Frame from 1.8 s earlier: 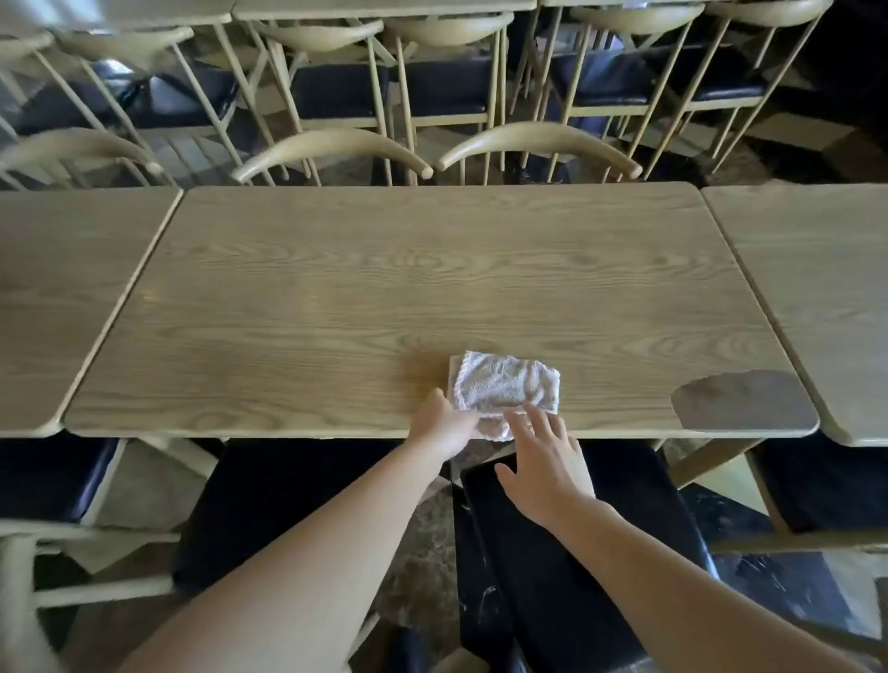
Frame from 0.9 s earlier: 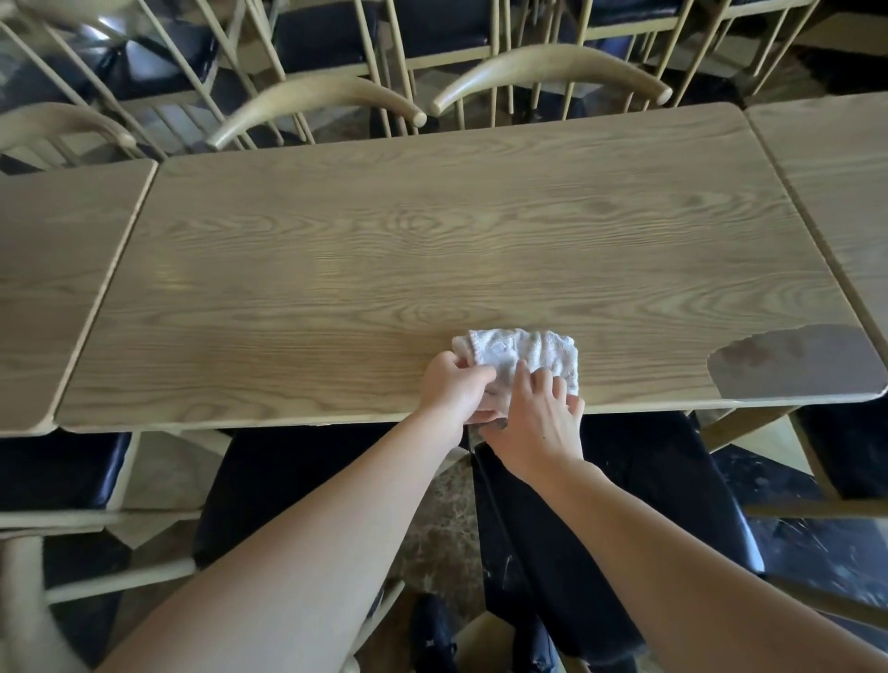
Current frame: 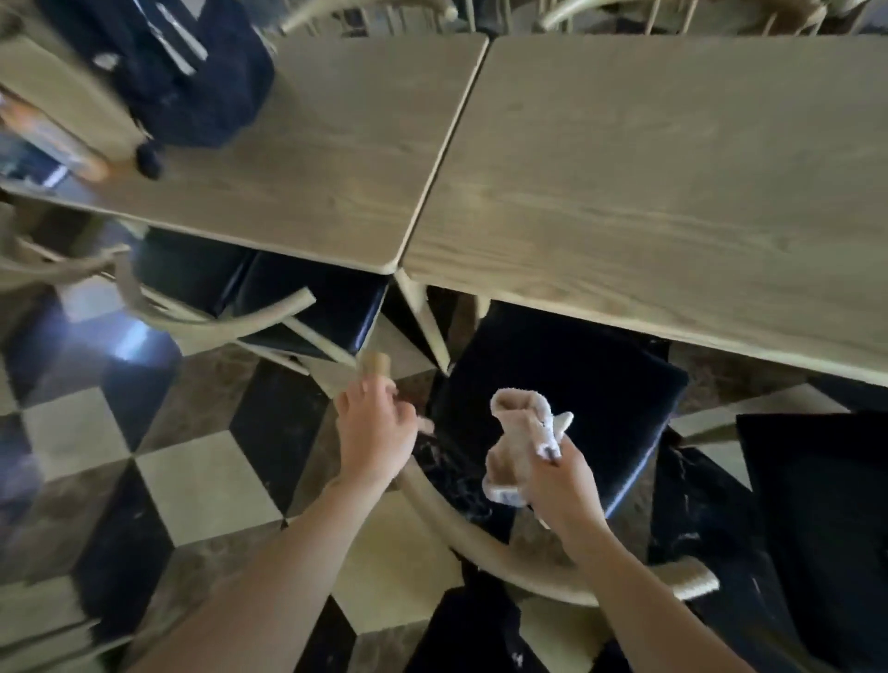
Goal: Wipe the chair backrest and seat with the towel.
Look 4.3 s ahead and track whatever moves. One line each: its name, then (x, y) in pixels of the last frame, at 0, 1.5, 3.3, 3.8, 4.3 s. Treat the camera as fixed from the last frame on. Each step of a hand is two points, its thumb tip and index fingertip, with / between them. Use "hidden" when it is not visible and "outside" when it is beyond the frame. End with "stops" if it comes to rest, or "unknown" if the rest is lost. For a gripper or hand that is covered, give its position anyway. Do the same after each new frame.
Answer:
white towel: (520, 441) (365, 361) hidden (463, 552) (581, 583)
left hand: (402, 403)/(394, 391) (321, 348)/(370, 356) (399, 457)/(394, 416) (386, 452)/(379, 420) (396, 468)/(396, 433)
right hand: (527, 443)/(516, 448) (337, 363)/(349, 360) unknown

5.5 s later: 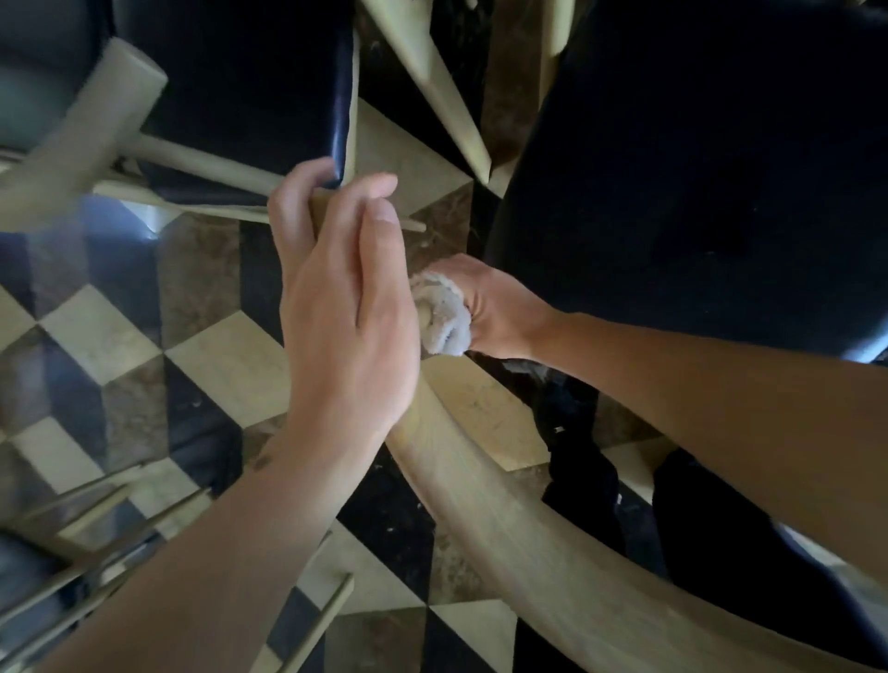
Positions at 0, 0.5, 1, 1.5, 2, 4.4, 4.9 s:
white towel: (441, 314) (430, 323) (492, 304) (422, 280) hidden hidden hidden
left hand: (367, 212)/(395, 189) (374, 223)/(392, 203) (430, 227)/(410, 186) (422, 259)/(403, 192) (407, 265)/(394, 212) outside outside
right hand: (431, 336)/(413, 293) (419, 331)/(412, 307) (468, 303)/(457, 287) (410, 341)/(384, 329) (448, 319)/(429, 286) unknown

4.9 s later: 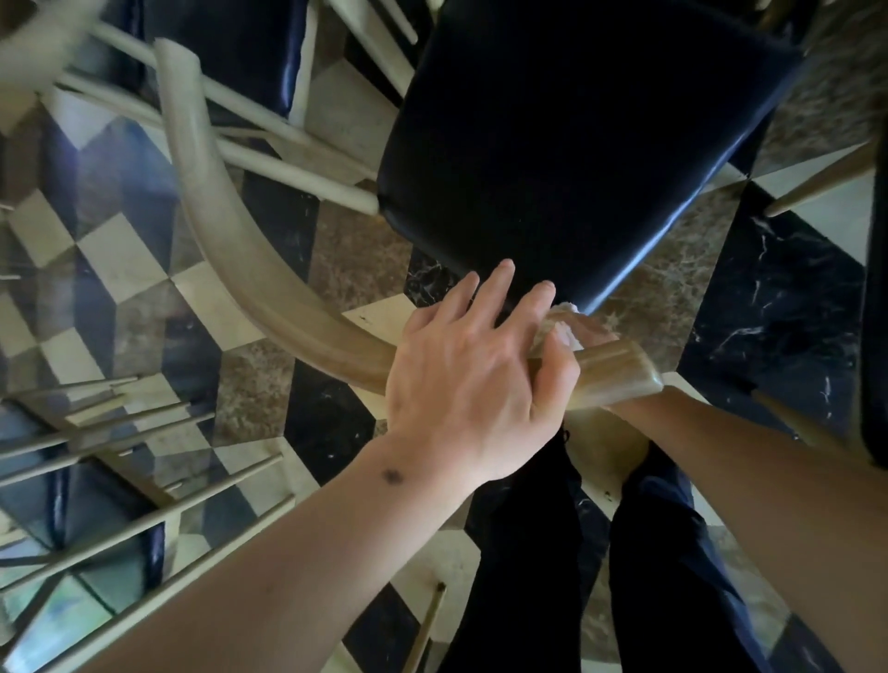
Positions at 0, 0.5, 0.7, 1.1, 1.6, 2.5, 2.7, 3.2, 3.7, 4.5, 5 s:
white towel: hidden (564, 335) (612, 268) (628, 64) (539, 94) (628, 124) (501, 190) (596, 51) (572, 178) (654, 163) (654, 225)
left hand: (547, 328)/(538, 288) (616, 358)/(601, 306) (535, 277)/(533, 229) (459, 126)/(450, 76) (451, 113)/(464, 70) (471, 123)/(473, 71) (471, 117)/(482, 75) (456, 99)/(467, 59) (495, 132)/(492, 75) (585, 210)/(614, 122) (601, 203)/(670, 126)

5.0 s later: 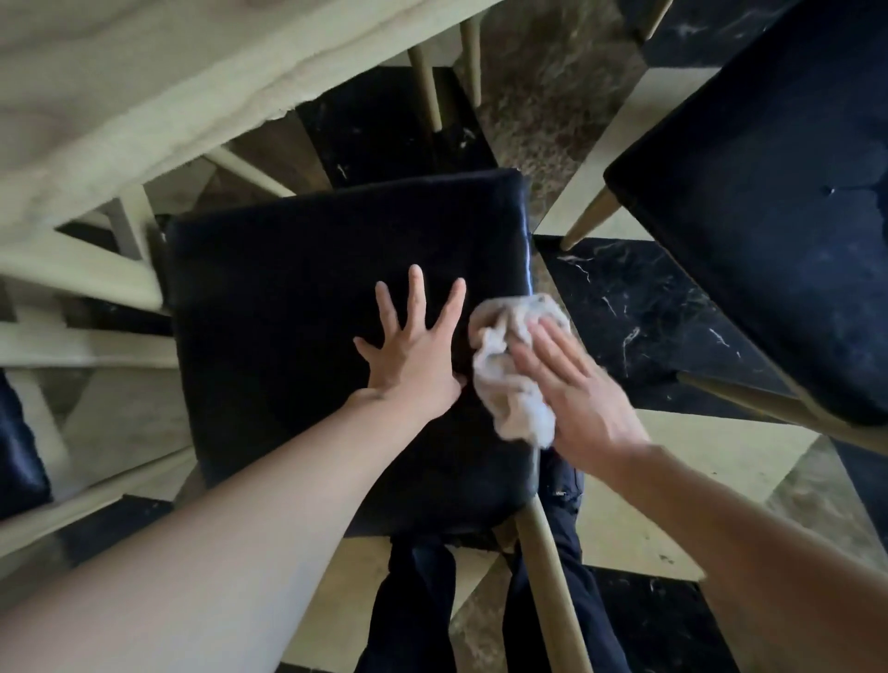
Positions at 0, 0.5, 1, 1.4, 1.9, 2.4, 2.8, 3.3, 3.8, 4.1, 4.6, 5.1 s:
white towel: (513, 364) (503, 240) (464, 312) (355, 203) (192, 291) (189, 241) (227, 308) (275, 539) (241, 294) (220, 438) (378, 421) (326, 474)
left hand: (452, 373)/(455, 279) (460, 379)/(449, 286) (360, 409)/(315, 328) (316, 456)/(280, 349) (312, 457)/(267, 352) (315, 453)/(276, 349) (167, 442)/(211, 420) (167, 414)/(183, 363) (110, 355)/(178, 355) (66, 350)/(169, 359) (108, 333)/(179, 347) (190, 353)/(192, 351)
right hand: (525, 399)/(514, 333) (504, 314)/(481, 250) (482, 365)/(442, 315) (336, 239)/(330, 177) (223, 331)/(167, 288) (198, 259)/(207, 248) (231, 367)/(202, 311) (324, 550)/(253, 552) (268, 355)/(230, 305) (241, 505)/(190, 454) (437, 414)/(364, 433) (379, 502)/(312, 492)

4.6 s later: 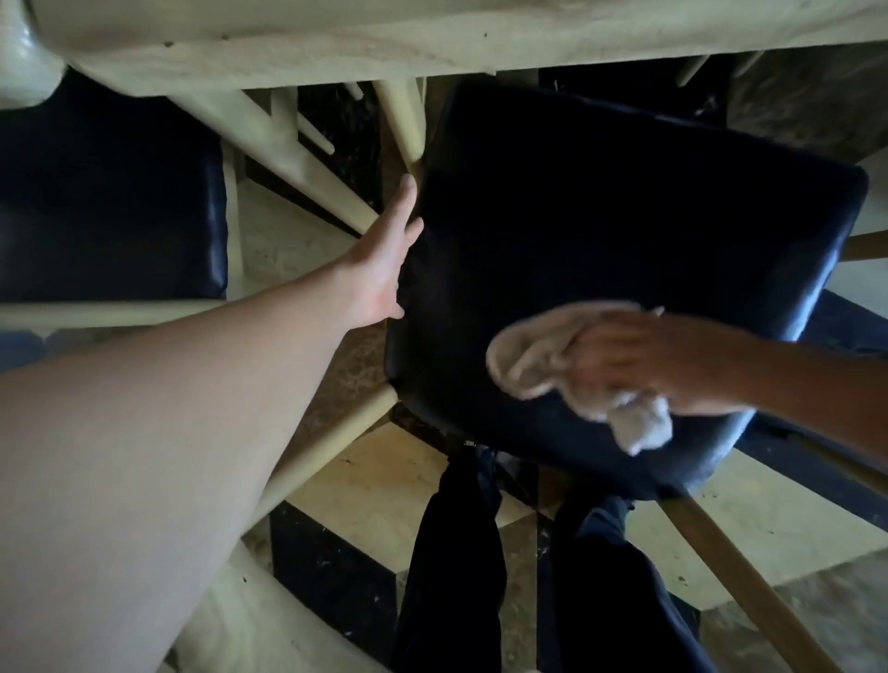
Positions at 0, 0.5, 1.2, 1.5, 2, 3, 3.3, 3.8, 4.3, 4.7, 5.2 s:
white towel: (580, 366) (518, 394) (743, 318) (757, 325) (705, 463) hidden hidden outside hidden hidden hidden
left hand: (409, 176)/(421, 215) (473, 230)/(437, 225) (628, 406)/(611, 297) (651, 441)/(639, 323) (644, 437)/(653, 327) unknown
right hand: (641, 384)/(569, 372) (558, 439)/(503, 404) (770, 382)/(737, 318) (725, 409)/(746, 336) (721, 548)/(694, 468) unknown

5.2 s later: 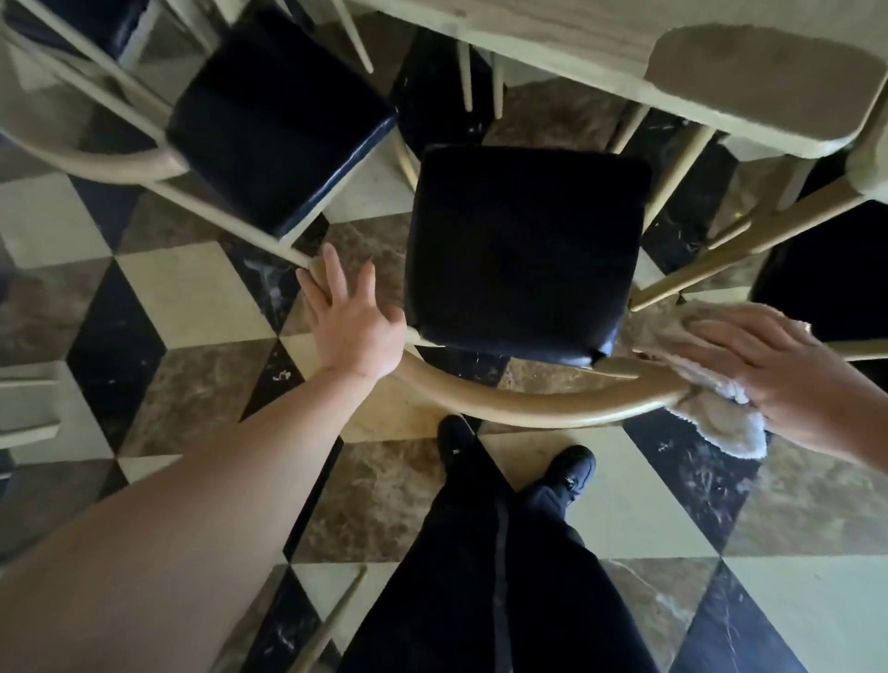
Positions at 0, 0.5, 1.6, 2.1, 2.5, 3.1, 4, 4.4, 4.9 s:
white towel: (715, 382) (426, 389) (611, 429) (582, 341) (395, 320) (396, 338) (393, 348) (366, 328) (401, 339)
left hand: (392, 308)/(369, 263) (397, 306)/(358, 259) (386, 300)/(306, 255) (352, 303)/(318, 254) unknown
right hand: (749, 414)/(682, 348) (412, 397)/(412, 355) (634, 455)/(592, 384) (588, 344)/(563, 339) (382, 349)/(367, 328) (407, 364)/(390, 325) (398, 355)/(381, 332) (357, 337)/(355, 337) (415, 345)/(388, 332)

